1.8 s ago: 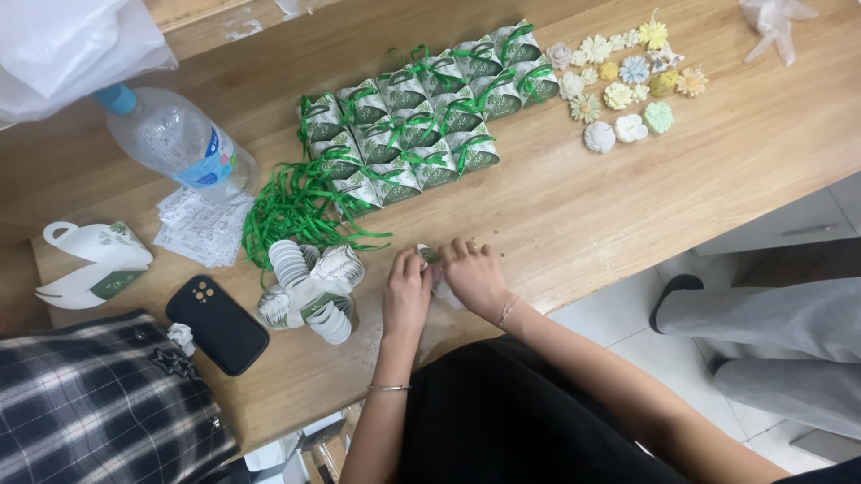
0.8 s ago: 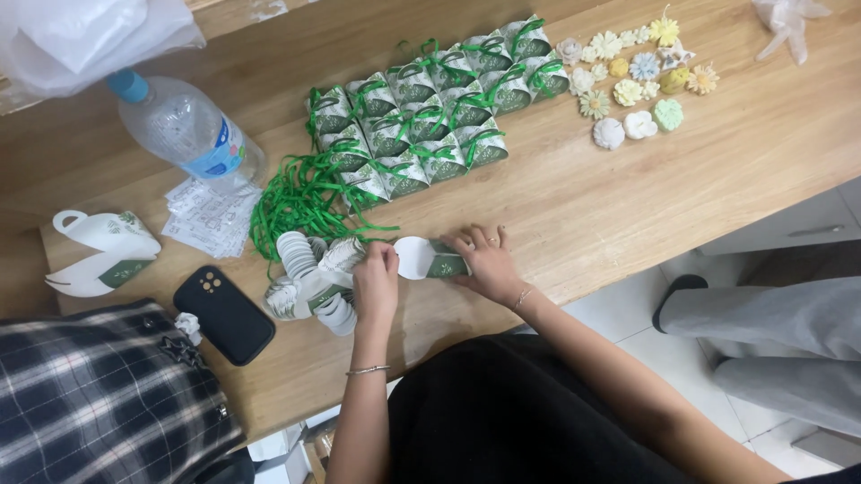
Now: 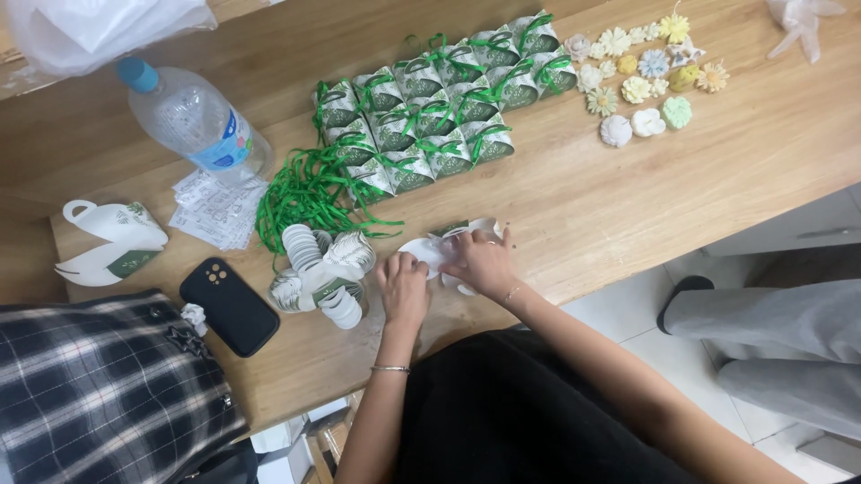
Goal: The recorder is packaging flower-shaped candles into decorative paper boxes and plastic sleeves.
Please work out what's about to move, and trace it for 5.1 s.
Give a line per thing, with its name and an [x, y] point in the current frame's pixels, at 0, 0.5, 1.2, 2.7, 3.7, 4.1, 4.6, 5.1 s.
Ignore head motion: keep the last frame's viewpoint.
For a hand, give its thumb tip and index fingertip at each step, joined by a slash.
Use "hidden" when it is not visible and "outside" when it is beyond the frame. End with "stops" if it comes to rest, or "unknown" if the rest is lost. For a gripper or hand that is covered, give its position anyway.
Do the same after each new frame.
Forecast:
printed plastic sleeve: [453, 247] [468, 239] [443, 230] [451, 260] [440, 254] [436, 242] [483, 256] [562, 246]
brown flower candle: hidden [467, 238] hidden hidden [429, 255] [425, 251] [471, 268] [574, 257]
left hand: [421, 281]/[423, 274] [425, 279]/[428, 269] [442, 228]/[441, 205] [444, 276]/[437, 248] [409, 232]/[431, 222] [383, 238]/[388, 214] [450, 250]/[454, 229] [569, 235]/[574, 210]
right hand: [442, 269]/[462, 238] [463, 262]/[465, 235] [457, 253]/[461, 213] [500, 206]/[496, 212] [467, 259]/[461, 246] [471, 253]/[463, 238] [506, 268]/[477, 248] [589, 264]/[560, 238]

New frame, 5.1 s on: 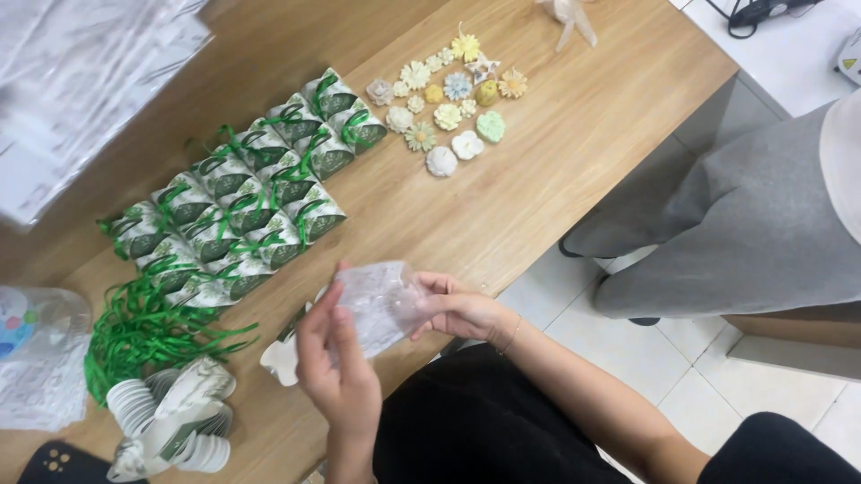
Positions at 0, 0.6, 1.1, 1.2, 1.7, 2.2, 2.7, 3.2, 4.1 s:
printed plastic sleeve: [375, 307] [387, 327] [436, 272] [462, 253] [429, 277] [310, 353] [229, 371] [119, 427] [41, 375]
brown flower candle: [414, 296] [527, 108] [504, 103] stops
left hand: [353, 312]/[350, 284] [348, 325]/[338, 306] [422, 275]/[384, 258] [443, 250]/[410, 228] [395, 249]/[376, 242] [229, 363]/[245, 354] [234, 399]/[219, 381] [121, 461]/[78, 452] [72, 377]/[62, 361]
right hand: [422, 304]/[394, 284] [521, 116]/[530, 98] [524, 115]/[544, 88] [513, 137]/[512, 130] [420, 239]/[411, 236] [303, 288]/[311, 290] [255, 324]/[257, 293] [245, 376]/[234, 345] [315, 327]/[313, 325]

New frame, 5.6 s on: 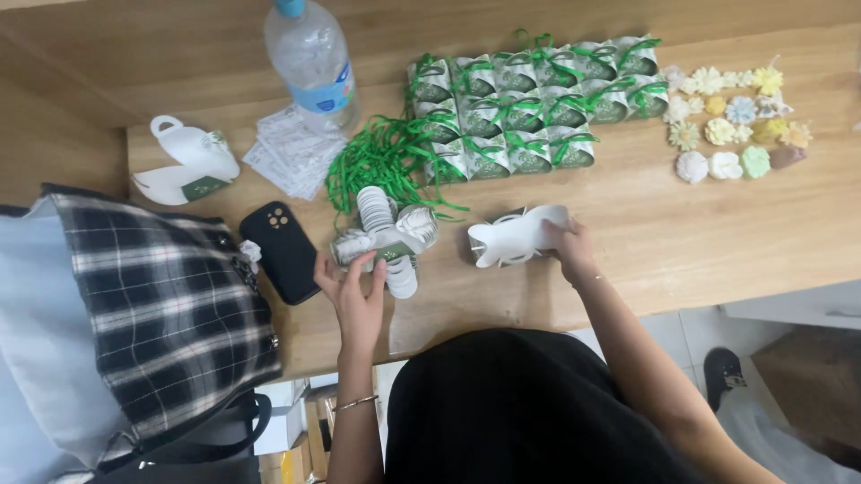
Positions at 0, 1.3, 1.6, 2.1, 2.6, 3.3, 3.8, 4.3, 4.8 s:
green and white paper box: [518, 237] [387, 252] [385, 244] [393, 241] [381, 237] stops
green and white paper box: [572, 148] [572, 148] [572, 148] [579, 153] [571, 182] [568, 200] [587, 201] [567, 212] [560, 247]
green ribbon: [570, 142] [570, 142] [570, 142] [577, 147] [568, 178] [565, 192] [580, 192] [560, 196] [554, 214]
left hand: [383, 267]/[375, 258] [409, 286]/[359, 242] [411, 274]/[398, 259] [418, 268]/[406, 247] [577, 242]/[565, 222] [544, 196]/[556, 208] [610, 207]/[594, 172] [563, 202]/[559, 203] [575, 234]/[558, 213]
right hand: [539, 225]/[539, 220] [414, 254]/[414, 213] [415, 249]/[419, 203] [605, 165]/[604, 145] [590, 188]/[586, 159] [594, 208]/[587, 179] [600, 210]/[591, 181] [596, 213]/[599, 204] [567, 230]/[558, 220]

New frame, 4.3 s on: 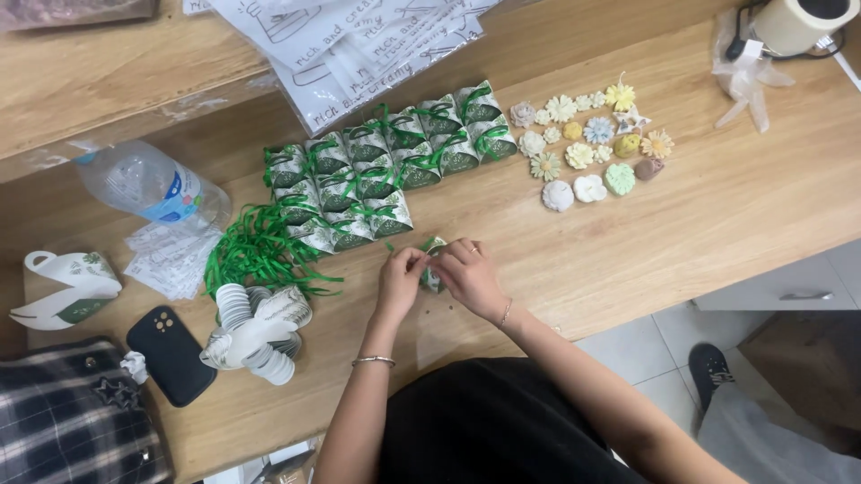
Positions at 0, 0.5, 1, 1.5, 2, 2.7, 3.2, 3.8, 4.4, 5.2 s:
green and white paper box: [432, 265] [439, 298] [452, 323] [434, 327] [392, 313] [340, 358] [304, 322] [431, 314] [473, 290] [478, 270]
green ribbon: [421, 251] [428, 267] [424, 275] [416, 278] [389, 284] [193, 207] hidden hidden hidden hidden
left hand: [423, 258]/[422, 258] [435, 289]/[428, 267] [459, 333]/[416, 272] [447, 339]/[401, 271] [400, 320]/[381, 290] [350, 360]/[336, 340] [353, 332]/[312, 297] [448, 328]/[417, 286] [488, 311]/[448, 272] [483, 290]/[450, 259]
right hand: [436, 270]/[434, 262] [434, 284]/[423, 276] [434, 303]/[436, 303] [432, 300]/[438, 301] [383, 285]/[379, 280] [176, 184]/[179, 187] [316, 313]/[325, 273] [469, 292]/[462, 287] [503, 280]/[493, 261] [479, 277]/[476, 272]

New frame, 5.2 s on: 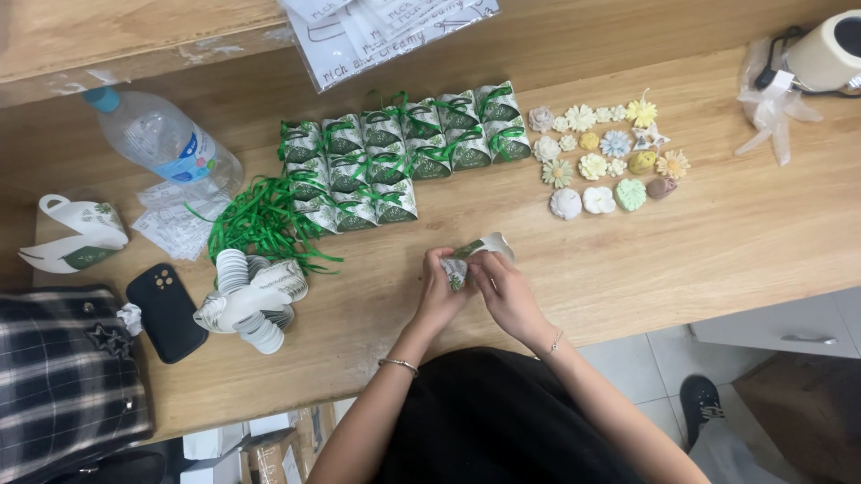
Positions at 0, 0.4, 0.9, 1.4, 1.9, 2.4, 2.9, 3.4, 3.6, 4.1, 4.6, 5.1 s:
green and white paper box: [474, 262] [469, 280] [445, 284] [391, 275] stops
printed plastic sleeve: hidden [478, 276] [465, 277] [447, 262] [445, 252] [436, 266] [439, 258] [441, 262] [454, 260] [434, 274] [383, 259] [335, 329]
white rose candle: hidden [478, 276] [465, 277] hidden hidden hidden hidden [438, 251] [437, 246] [410, 255] [447, 260] [469, 225]
left hand: [479, 285]/[449, 251] [455, 296]/[437, 268] [426, 304]/[408, 275] [430, 264]/[446, 258] [428, 254]/[425, 234] [448, 274]/[448, 253] [425, 274]/[430, 251] [416, 226]/[442, 226] [418, 226]/[423, 209] [429, 274]/[408, 214] [357, 249]/[342, 208] [303, 308]/[306, 286]
right hand: [474, 270]/[472, 265] [495, 275]/[490, 268] [468, 297]/[482, 266] [460, 261]/[446, 245] [485, 244]/[474, 245] [455, 262]/[459, 244] [498, 233]/[487, 232] [463, 286]/[458, 271] [501, 281]/[502, 270] [466, 271]/[439, 264] [467, 265]/[453, 250] [488, 237]/[473, 213]

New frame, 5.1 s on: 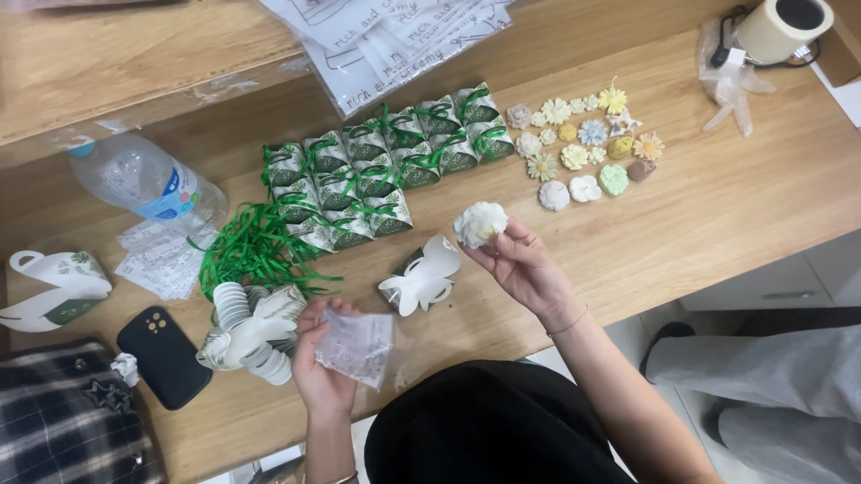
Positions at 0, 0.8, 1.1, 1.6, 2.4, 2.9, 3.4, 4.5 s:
printed plastic sleeve: [355, 346] [437, 275] [429, 272] [446, 315] [496, 298] [504, 319] [470, 349] [472, 348]
white rose candle: [480, 225] [466, 237] [464, 243] [467, 247] [514, 245] [602, 232] [689, 172] [669, 158]
left hand: [320, 329]/[319, 305] [483, 281]/[438, 211] [477, 278]/[442, 218] [465, 281]/[440, 211] [494, 242]/[492, 215] [511, 267]/[508, 244] [460, 304]/[456, 290] [459, 304]/[452, 291]
right hand: [501, 234]/[482, 212] [493, 237]/[472, 208] [501, 235]/[472, 212] [503, 246]/[467, 207] [544, 237]/[514, 224] [609, 251]/[600, 211] [673, 179]/[703, 161] [656, 163]/[688, 148]

